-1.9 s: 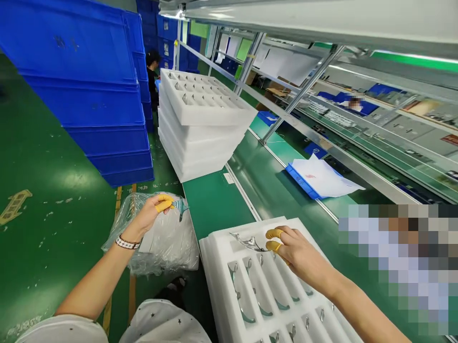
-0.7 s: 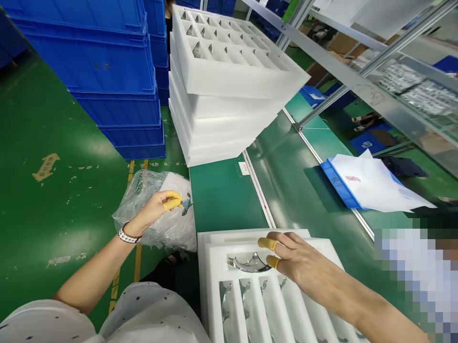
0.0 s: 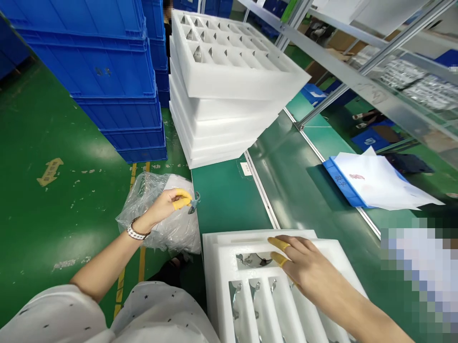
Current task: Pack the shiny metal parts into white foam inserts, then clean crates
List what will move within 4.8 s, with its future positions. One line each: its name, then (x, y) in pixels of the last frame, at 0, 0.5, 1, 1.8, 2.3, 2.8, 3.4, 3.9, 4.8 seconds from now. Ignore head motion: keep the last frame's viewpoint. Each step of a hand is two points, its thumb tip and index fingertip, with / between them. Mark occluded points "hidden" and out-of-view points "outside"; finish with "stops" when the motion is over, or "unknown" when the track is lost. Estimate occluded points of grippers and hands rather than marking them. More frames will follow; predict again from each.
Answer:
curved shiny metal part: (193, 202) (315, 246) (355, 258) (306, 249) (303, 246) (309, 246) (321, 252) (305, 248) (304, 248)
left hand: (192, 201)/(192, 201) (314, 250)/(312, 251) (391, 282)/(351, 250) (292, 259)/(297, 240) (290, 252)/(308, 247) (298, 257)/(303, 252) (307, 253)/(304, 252) (292, 244)/(291, 236) (249, 227)/(252, 227)
right hand: (289, 259)/(273, 259) (344, 275)/(329, 255) (384, 285)/(377, 285) (337, 259)/(328, 257) (329, 247)/(326, 250) (344, 255)/(334, 247) (348, 249)/(338, 254) (340, 250)/(330, 247) (385, 284)/(367, 275)

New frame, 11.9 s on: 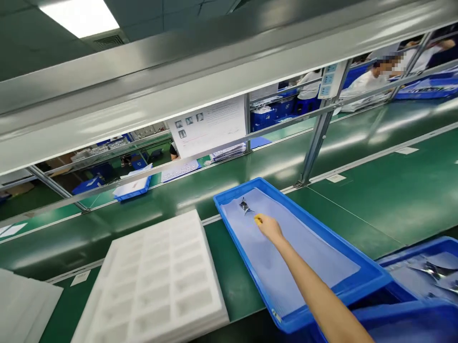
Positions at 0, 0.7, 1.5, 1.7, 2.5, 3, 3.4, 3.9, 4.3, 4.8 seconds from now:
curved shiny metal part: (246, 208) (250, 197) (169, 285) (151, 295) (148, 300) (185, 309) (188, 308) (195, 305) (191, 310) (189, 308)
right hand: (258, 222)/(254, 220) (256, 206)/(256, 206) (187, 283)/(190, 289) (178, 284)/(182, 277) (171, 300)/(167, 303) (203, 299)/(206, 313) (211, 291)/(212, 308) (212, 294)/(216, 304) (211, 292)/(215, 307) (209, 294)/(213, 310)

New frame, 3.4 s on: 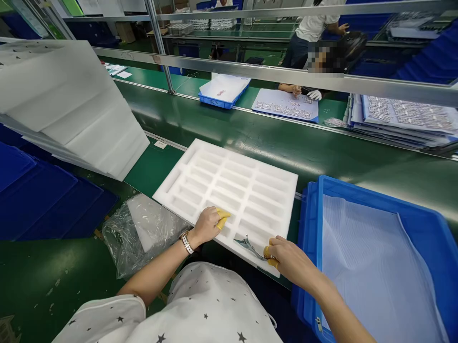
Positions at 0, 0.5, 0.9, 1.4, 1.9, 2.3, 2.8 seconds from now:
shallow blue tray with liner: (379, 267) (379, 267) (379, 267) (379, 267) (379, 267) (379, 267) (366, 276)
left hand: (224, 218)/(231, 217) (226, 219)/(232, 219) (227, 220)/(233, 218) (227, 221)/(232, 218) (235, 231)/(234, 218) (234, 234)/(237, 216) (261, 229)/(264, 218)
right hand: (278, 256)/(272, 266) (275, 256)/(272, 263) (274, 253)/(269, 263) (273, 255)/(270, 266) (268, 257)/(262, 259) (337, 292)/(325, 282) outside

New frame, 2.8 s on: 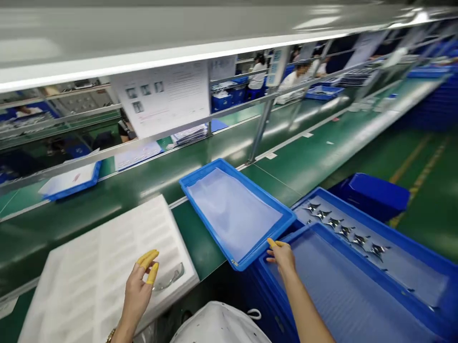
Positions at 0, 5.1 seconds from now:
shallow blue tray with liner: (235, 210) outside
left hand: (154, 266)/(155, 253) (258, 270)/(256, 271)

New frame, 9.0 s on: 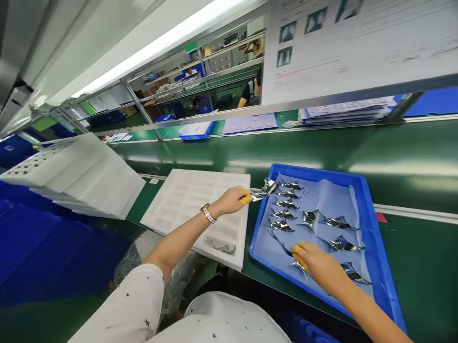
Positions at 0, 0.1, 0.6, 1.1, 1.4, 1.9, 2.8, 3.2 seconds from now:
curved shiny metal part: (281, 243) (268, 233) (222, 231) (223, 234) stops
curved shiny metal part: (263, 191) (227, 180) (192, 198) (199, 204) (204, 209) (222, 217) (222, 220) (226, 220)
left hand: (249, 199)/(248, 204) (222, 190)/(221, 196) (190, 208)/(192, 213) (194, 215)/(195, 220) (195, 218)/(192, 224) (208, 218)/(203, 218) (209, 206)/(215, 205) (216, 216)/(217, 205)
right hand: (294, 252)/(293, 256) (283, 246)/(280, 246) (241, 230)/(239, 241) (239, 231)/(238, 241) (237, 229)/(239, 237) (238, 222)/(240, 229) (234, 217)/(235, 225) (238, 219)/(239, 226)

